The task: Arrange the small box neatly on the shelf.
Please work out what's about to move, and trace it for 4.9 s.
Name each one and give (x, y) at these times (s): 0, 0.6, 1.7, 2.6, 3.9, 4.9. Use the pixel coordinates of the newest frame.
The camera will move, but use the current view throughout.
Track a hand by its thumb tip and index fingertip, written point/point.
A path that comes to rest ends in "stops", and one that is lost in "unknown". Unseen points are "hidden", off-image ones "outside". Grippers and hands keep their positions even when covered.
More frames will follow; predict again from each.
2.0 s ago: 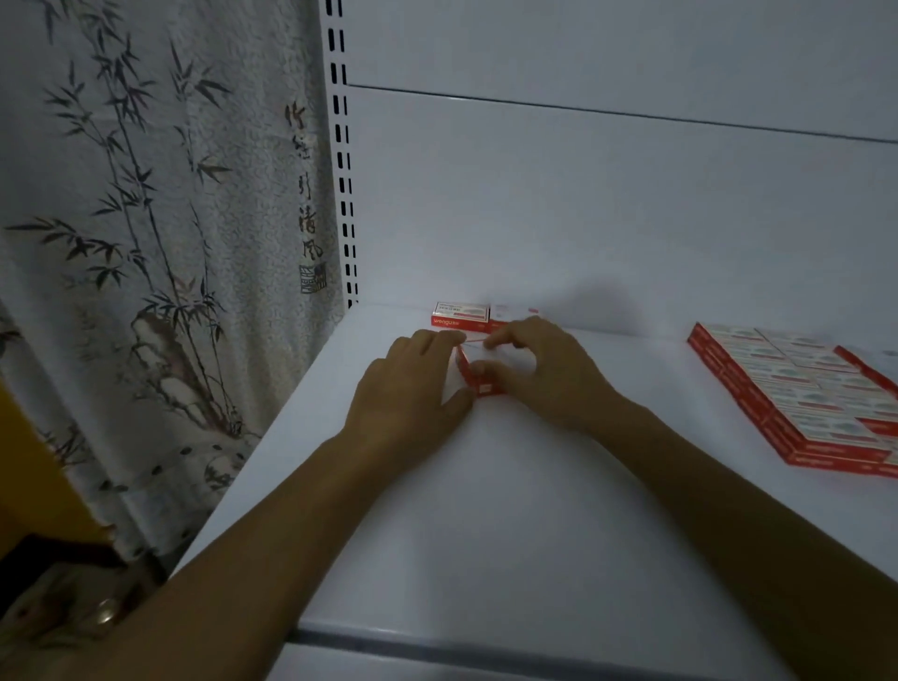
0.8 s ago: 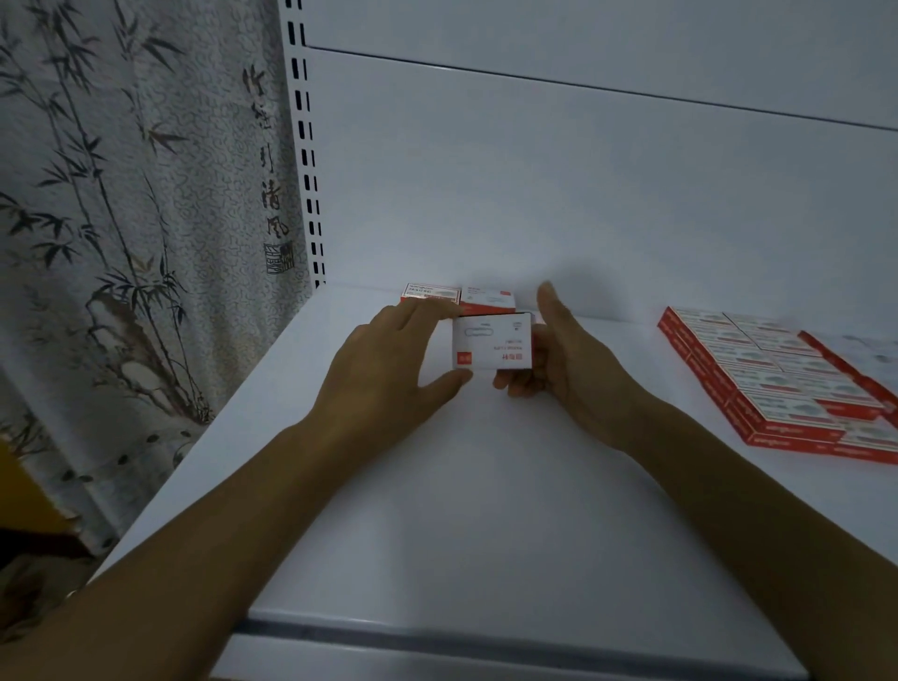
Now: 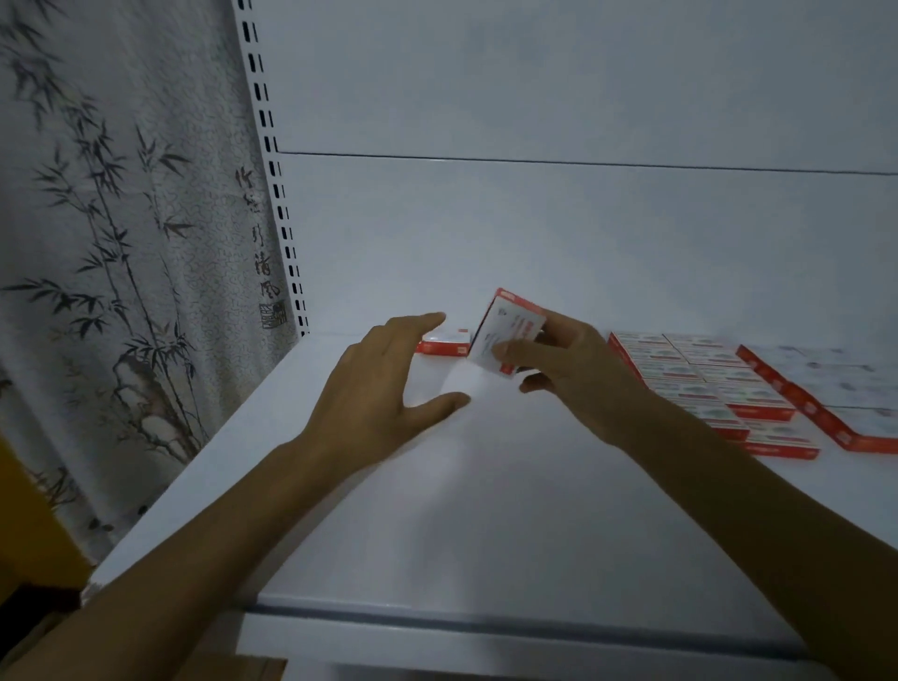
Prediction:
small white box with red sides: (507, 331) (794, 378) outside outside outside hidden
left hand: (470, 396)/(441, 315) (777, 455)/(758, 366) outside/(868, 388) outside outside (441, 435)/(432, 373)
right hand: (498, 349)/(494, 329) (817, 386)/(790, 376) outside outside outside (456, 428)/(465, 405)

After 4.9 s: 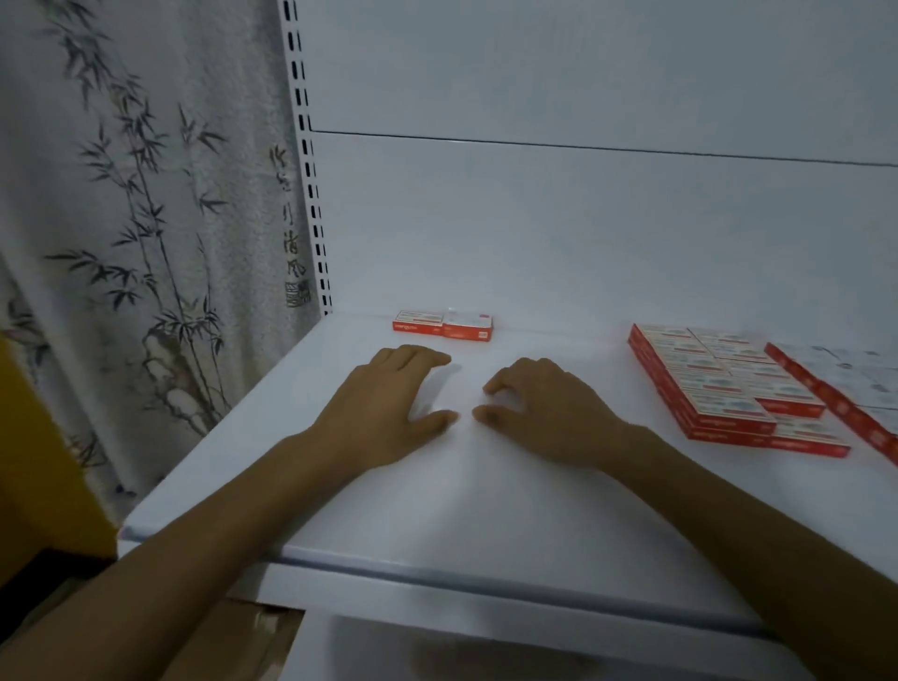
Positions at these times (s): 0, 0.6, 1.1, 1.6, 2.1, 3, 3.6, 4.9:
small white box with red sides: (467, 324) (461, 328) (473, 365) (468, 341) (594, 324) outside outside outside
left hand: (457, 410)/(450, 350) (452, 377)/(449, 337) (452, 372)/(438, 318) (453, 372)/(437, 308) (585, 370)/(569, 291) outside outside outside/(853, 365)
right hand: (473, 405)/(481, 385) (443, 341)/(459, 317) (460, 377)/(483, 347) (458, 359)/(473, 313) (585, 351)/(607, 293) outside outside outside/(889, 371)

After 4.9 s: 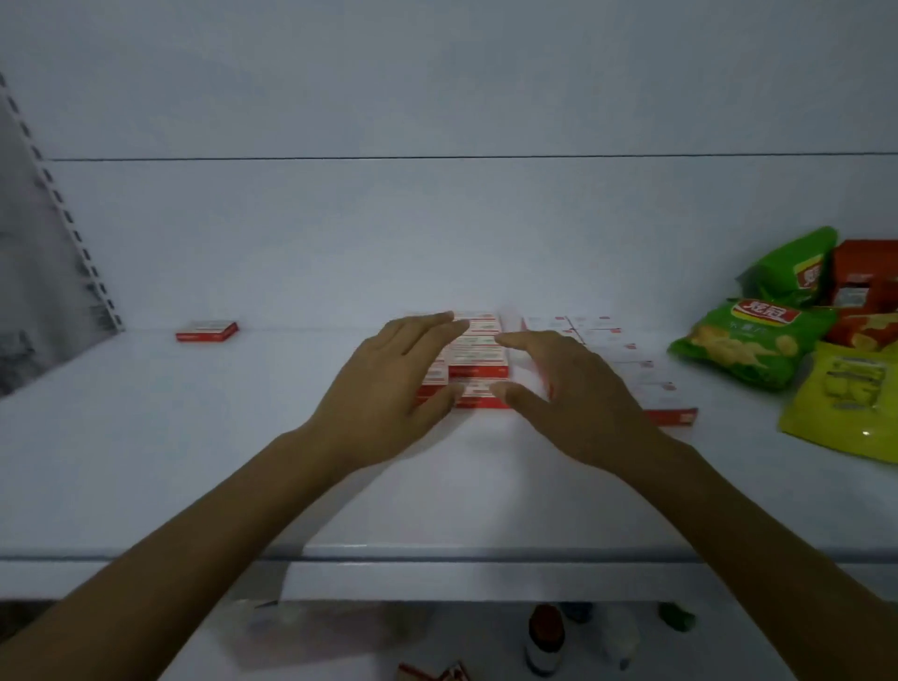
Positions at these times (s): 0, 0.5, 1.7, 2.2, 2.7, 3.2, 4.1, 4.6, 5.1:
small red and white staple box: (206, 330) (206, 330) (213, 354) (213, 371) (213, 373) (367, 373) (478, 377) (481, 383) (473, 384)
left hand: (464, 386)/(461, 327) (132, 391)/(139, 342) (132, 378)/(123, 319) (129, 374)/(136, 331) (133, 387)/(142, 341) (299, 390)/(307, 329) (440, 410)/(431, 364) (439, 412)/(435, 381) (445, 414)/(438, 380)
right hand: (488, 379)/(493, 328) (161, 398)/(173, 347) (167, 363)/(165, 330) (158, 385)/(154, 340) (164, 385)/(164, 345) (309, 394)/(336, 344) (476, 381)/(484, 351) (490, 404)/(491, 372) (484, 390)/(494, 380)

